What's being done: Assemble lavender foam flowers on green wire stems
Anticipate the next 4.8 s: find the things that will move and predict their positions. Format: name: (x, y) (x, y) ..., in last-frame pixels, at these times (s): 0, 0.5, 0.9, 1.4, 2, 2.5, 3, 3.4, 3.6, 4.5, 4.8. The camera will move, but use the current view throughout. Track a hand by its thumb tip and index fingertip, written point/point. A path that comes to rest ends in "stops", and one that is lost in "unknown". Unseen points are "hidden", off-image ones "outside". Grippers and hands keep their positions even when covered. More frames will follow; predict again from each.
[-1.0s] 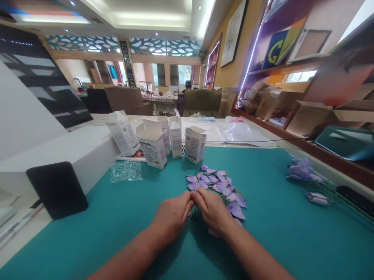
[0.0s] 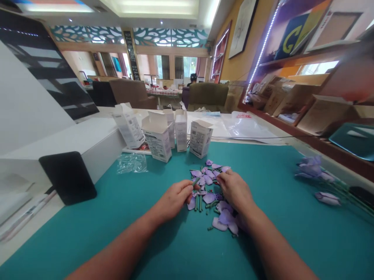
left hand: (194, 187)/(198, 194) (195, 192)/(202, 189) (197, 190)/(201, 188) (197, 190)/(200, 192) (197, 192)/(199, 198) (196, 190)/(196, 198) (195, 190)/(195, 198) (194, 190)/(195, 198) (193, 190)/(195, 197) (195, 191)/(194, 200) (195, 192)/(193, 201)
right hand: (219, 177)/(217, 181) (219, 182)/(218, 186) (216, 183)/(215, 185) (201, 183)/(201, 183) (200, 185)/(202, 188) (199, 185)/(201, 188) (198, 184)/(200, 189) (198, 183)/(200, 190) (198, 182)/(201, 190) (198, 188)/(201, 192) (198, 189)/(202, 194)

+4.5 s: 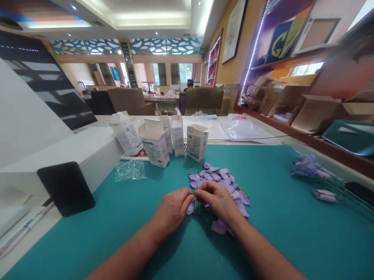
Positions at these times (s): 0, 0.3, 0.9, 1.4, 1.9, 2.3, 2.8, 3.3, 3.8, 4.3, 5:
left hand: (192, 195)/(192, 205) (192, 196)/(192, 206) (193, 196)/(193, 207) (192, 194)/(198, 190) (190, 193)/(198, 188) (190, 192)/(197, 189) (189, 195)/(196, 183) (189, 195)/(196, 184) (188, 194)/(194, 185) (189, 194)/(194, 186) (192, 192)/(196, 191)
right hand: (195, 192)/(199, 196) (195, 193)/(199, 198) (195, 194)/(198, 199) (207, 183)/(206, 186) (213, 186)/(208, 186) (215, 186)/(210, 186) (213, 192)/(209, 192) (210, 198)/(208, 198) (221, 186)/(218, 187) (206, 190)/(209, 194) (205, 185)/(204, 179)

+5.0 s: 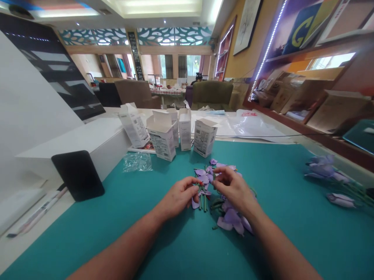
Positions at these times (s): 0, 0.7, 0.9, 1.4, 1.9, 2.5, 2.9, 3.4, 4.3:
left hand: (199, 187)/(203, 186) (202, 189)/(202, 200) (203, 192)/(199, 204) (201, 194)/(195, 204) (202, 194)/(197, 204) (200, 189)/(204, 192) (196, 193)/(202, 184) (198, 183)/(201, 184) (199, 186)/(202, 189)
right hand: (212, 181)/(211, 175) (209, 181)/(209, 180) (207, 185)/(208, 190) (205, 189)/(206, 194) (207, 184)/(213, 196) (216, 179)/(215, 190) (207, 198)/(207, 201) (212, 197)/(208, 196) (211, 195)/(210, 198)

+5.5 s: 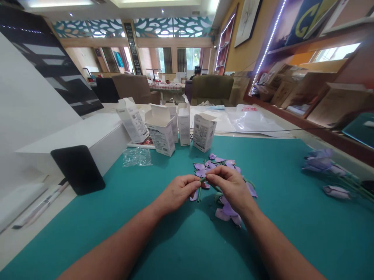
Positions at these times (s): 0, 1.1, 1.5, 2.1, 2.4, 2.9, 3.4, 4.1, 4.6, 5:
curved green stem piece: hidden hidden (216, 187) (216, 169) (214, 170) (210, 168) (211, 176) (207, 176) stops
left hand: (202, 182)/(206, 191) (201, 183)/(204, 192) (197, 180)/(202, 178) (199, 181)/(205, 177) (200, 181)/(206, 179) (199, 181)/(205, 179) (200, 183)/(206, 181) (200, 183)/(206, 182) (200, 183)/(204, 191) (202, 184)/(206, 190)
right hand: (206, 176)/(208, 178) (208, 176)/(207, 180) (218, 186)/(217, 189) (211, 173)/(214, 175) (211, 172)/(212, 172) (212, 172)/(206, 170) (213, 170)/(217, 169) (211, 171)/(215, 170) stops

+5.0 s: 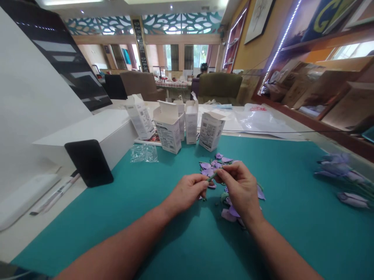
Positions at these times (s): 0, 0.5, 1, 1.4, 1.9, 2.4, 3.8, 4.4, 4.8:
long green flower stem: (209, 180) (208, 176) (203, 170) (204, 171) (205, 173) (207, 177) (208, 177) (208, 181) (208, 182)
left hand: (209, 183)/(214, 189) (210, 177)/(213, 185) (203, 173)/(204, 182) (203, 172)/(203, 182) (205, 174)/(206, 183) (206, 179)/(206, 188) (206, 179)/(211, 179) (208, 183)/(211, 184) (208, 185)/(210, 186)
right hand: (217, 169)/(223, 171) (218, 170)/(214, 174) (237, 171)/(232, 171) (264, 168)/(260, 168) (253, 180)/(250, 183) (255, 176)/(254, 179) (218, 174)/(217, 173) (219, 179)/(218, 181) (220, 181)/(218, 185)

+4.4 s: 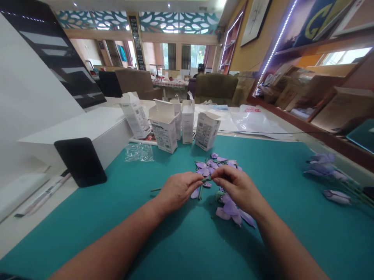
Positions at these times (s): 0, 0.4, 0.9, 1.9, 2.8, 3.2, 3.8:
left hand: (203, 183)/(206, 183) (203, 184)/(205, 185) (203, 188)/(206, 189) (203, 185)/(202, 192) (201, 182)/(202, 190) (202, 187)/(203, 192) (202, 187)/(205, 192)
right hand: (214, 178)/(212, 180) (214, 180)/(212, 184) (214, 184)/(213, 188) (208, 181)/(210, 186) (211, 173)/(213, 180) stops

